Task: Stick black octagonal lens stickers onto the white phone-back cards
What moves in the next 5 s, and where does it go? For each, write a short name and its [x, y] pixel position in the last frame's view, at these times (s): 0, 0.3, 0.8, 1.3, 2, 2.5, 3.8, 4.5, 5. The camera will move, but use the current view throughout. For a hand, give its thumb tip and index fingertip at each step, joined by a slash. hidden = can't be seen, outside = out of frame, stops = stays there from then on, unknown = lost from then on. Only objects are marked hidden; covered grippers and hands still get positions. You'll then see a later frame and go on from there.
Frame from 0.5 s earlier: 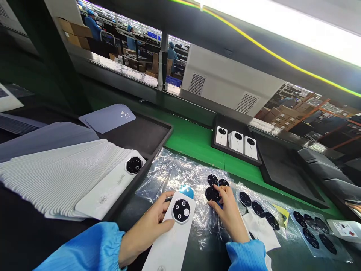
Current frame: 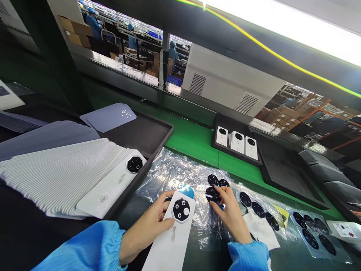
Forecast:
white phone-back card: [171, 238] [171, 240] [170, 245] [171, 249] [171, 249] [168, 249] [163, 253] [163, 256] [164, 262]
black octagonal lens sticker: [213, 194] [213, 195] [201, 216] [185, 218] [185, 218] [184, 218] [179, 220] [180, 222] [179, 230]
left hand: [180, 221]/[179, 195] [180, 220]/[177, 194] [179, 227]/[181, 196] [176, 230]/[181, 196] [176, 230]/[181, 197] [174, 226]/[181, 199] [182, 218]/[178, 205] [184, 226]/[182, 201] [182, 219]/[181, 215]
right hand: [213, 200]/[210, 185] [214, 201]/[211, 187] [203, 223]/[202, 206] [189, 227]/[186, 209] [188, 227]/[185, 209] [186, 227]/[185, 208] [193, 217]/[187, 208] [193, 216]/[187, 211] [187, 221]/[191, 236]

